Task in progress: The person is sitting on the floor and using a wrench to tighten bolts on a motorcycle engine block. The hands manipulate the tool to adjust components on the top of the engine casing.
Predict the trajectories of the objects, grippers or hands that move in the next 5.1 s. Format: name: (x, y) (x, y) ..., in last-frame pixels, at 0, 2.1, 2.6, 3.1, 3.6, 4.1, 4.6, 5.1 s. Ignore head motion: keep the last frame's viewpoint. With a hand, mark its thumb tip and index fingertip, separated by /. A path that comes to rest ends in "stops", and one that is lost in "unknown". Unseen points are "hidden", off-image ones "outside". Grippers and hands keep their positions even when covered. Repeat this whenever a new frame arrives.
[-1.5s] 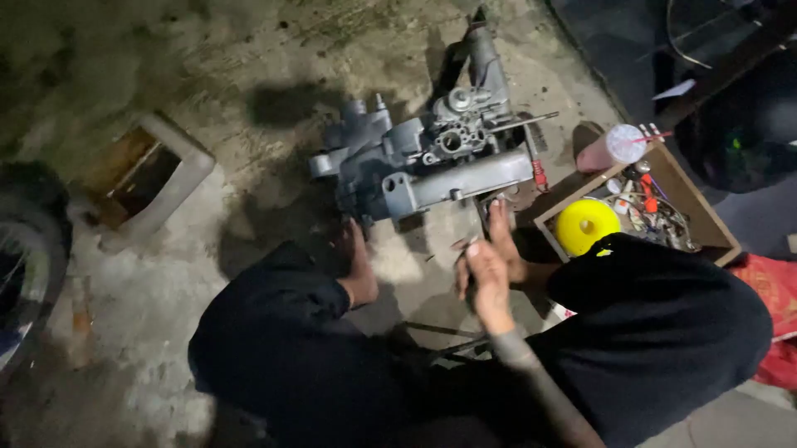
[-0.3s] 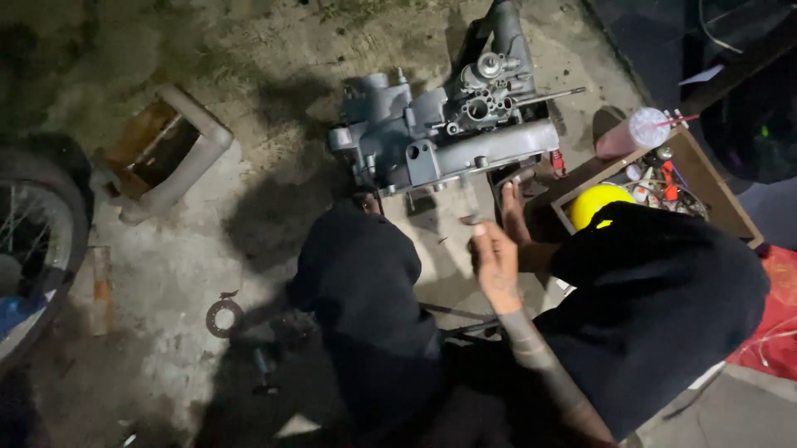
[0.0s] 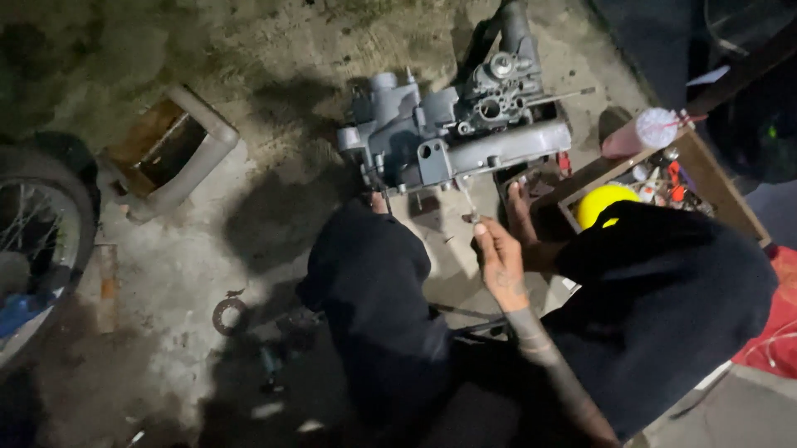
toothbrush with purple and clear handle: (477, 224) (484, 206) (534, 244) (518, 203) (531, 212) (616, 224) (586, 67) (587, 72)
right hand: (481, 227)/(467, 222) (497, 200)/(480, 195) (537, 244)/(514, 245) (528, 192)/(504, 202) (534, 207)/(516, 217) (613, 224)/(588, 230) (585, 65)/(615, 97) (582, 74)/(612, 72)

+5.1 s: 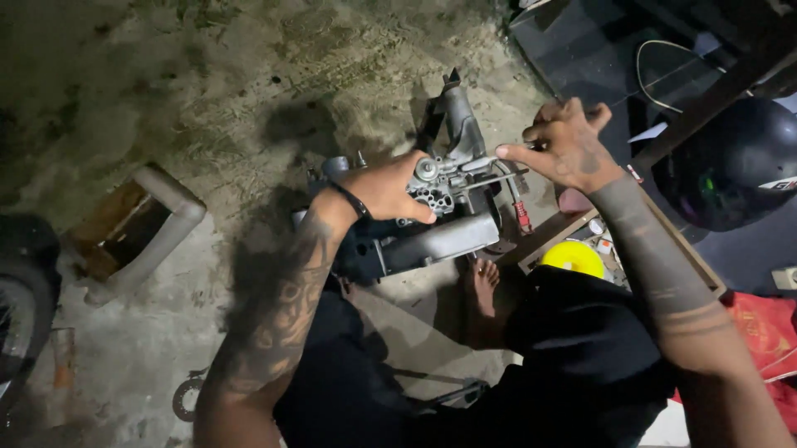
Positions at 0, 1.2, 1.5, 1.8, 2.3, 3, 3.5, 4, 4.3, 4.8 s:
toothbrush with purple and clear handle: (506, 153) (492, 153) (483, 154) (488, 150) (485, 151) (476, 168) (474, 170) (498, 178) (487, 185) (487, 184)
left hand: (436, 215)/(430, 161) (428, 213)/(413, 163) (428, 213)/(409, 166) (427, 210)/(414, 164) (426, 210)/(416, 167) stops
right hand: (499, 158)/(530, 151) (487, 161)/(517, 144) (478, 154)/(516, 144) (483, 154)/(515, 139) (481, 159)/(513, 140) (475, 170)/(511, 149) (472, 173)/(516, 166) (495, 177)/(516, 193) (480, 182)/(507, 202) (486, 183)/(511, 200)

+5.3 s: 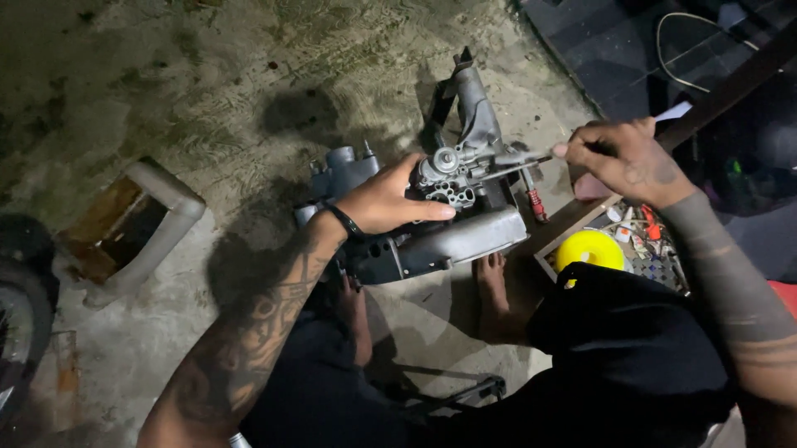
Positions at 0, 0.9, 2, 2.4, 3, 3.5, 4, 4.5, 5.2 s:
toothbrush with purple and clear handle: (557, 152) (532, 142) (529, 143) (525, 147) (558, 123) (533, 134) (525, 134) (525, 131) (546, 123)
left hand: (456, 213)/(435, 165) (450, 209)/(431, 158) (450, 207)/(440, 154) (450, 207)/(443, 152) (448, 207)/(439, 155) (454, 212)/(437, 162) (456, 214)/(431, 161) (452, 217)/(423, 165) (448, 175)/(454, 141)
right hand: (557, 160)/(575, 171) (529, 147)/(557, 145) (523, 152)/(553, 139) (523, 151)/(542, 141) (559, 126)/(582, 125) (537, 133)/(552, 147) (527, 131)/(545, 138) (527, 130)/(547, 138) (548, 117)/(560, 130)

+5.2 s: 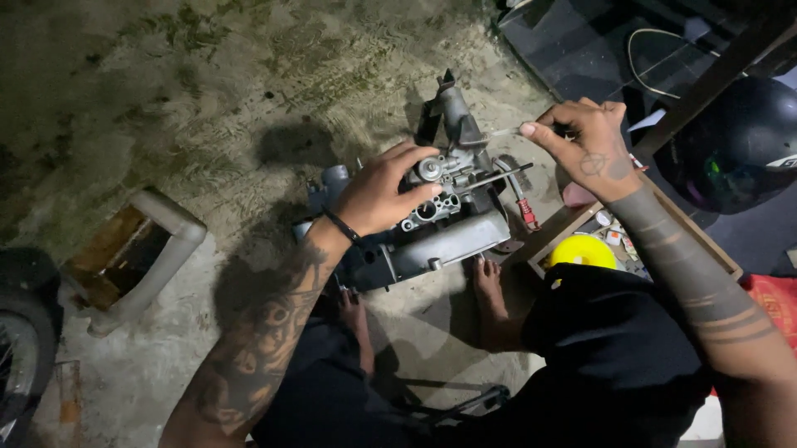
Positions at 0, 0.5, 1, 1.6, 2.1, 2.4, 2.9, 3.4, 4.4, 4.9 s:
toothbrush with purple and clear handle: (521, 129) (525, 127) (516, 129) (514, 131) (513, 141) (500, 155) (495, 162) (512, 164) (516, 151) (513, 152)
left hand: (434, 181)/(438, 151) (433, 180)/(432, 156) (432, 178)/(431, 153) (438, 219)/(427, 160) (436, 216)/(422, 158) (441, 216)/(424, 160) (445, 215)/(410, 153) (439, 216)/(425, 167) (435, 215)/(425, 161) (434, 216)/(417, 162)
right hand: (521, 124)/(534, 135) (524, 122)/(536, 134) (514, 125)/(531, 135) (511, 126)/(525, 136) (509, 145)/(520, 151) (494, 159)/(509, 162) (491, 170)/(510, 161) (511, 168)/(528, 154) (515, 151)/(532, 155) (512, 156)/(528, 149)

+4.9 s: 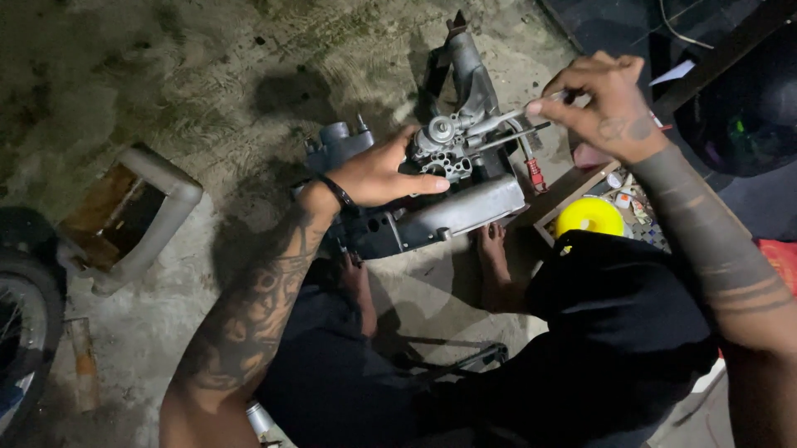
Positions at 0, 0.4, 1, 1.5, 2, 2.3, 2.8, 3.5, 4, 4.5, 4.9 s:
toothbrush with purple and clear handle: (530, 109) (549, 95) (526, 109) (527, 109) (524, 114) (528, 105) (524, 113) (534, 110) (554, 100) (539, 121) (545, 124)
left hand: (444, 183)/(425, 121) (444, 184)/(428, 124) (444, 186)/(413, 123) (445, 184)/(417, 122) (446, 184)/(411, 123) (444, 184)/(411, 123) (446, 185)/(415, 123) (445, 182)/(414, 120) (448, 186)/(431, 128) (461, 183)/(435, 126) (456, 183)/(437, 123)
right hand: (530, 115)/(547, 107) (547, 102)/(566, 98) (526, 113)/(552, 101) (527, 114)/(552, 102) (527, 118)/(557, 106) (524, 115)/(554, 102) (522, 125)/(552, 105) (536, 118)/(571, 81) (553, 104)/(577, 105) (540, 118)/(551, 137) (547, 125)/(551, 133)

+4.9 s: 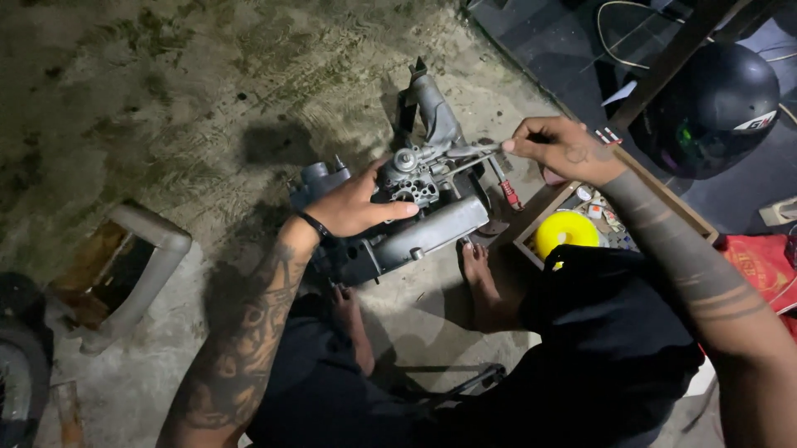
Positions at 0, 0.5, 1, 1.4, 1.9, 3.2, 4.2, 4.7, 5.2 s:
toothbrush with purple and clear handle: (504, 147) (526, 104) (513, 129) (513, 131) (538, 106) (493, 137) (505, 123) (498, 126) (488, 134)
right hand: (506, 148)/(512, 154) (525, 123)/(560, 100) (511, 124)/(531, 142) (512, 127)/(541, 144) (533, 96)/(554, 128) (494, 141)/(509, 127) (503, 134)/(518, 120) (500, 134)/(518, 119) (495, 137)/(508, 120)

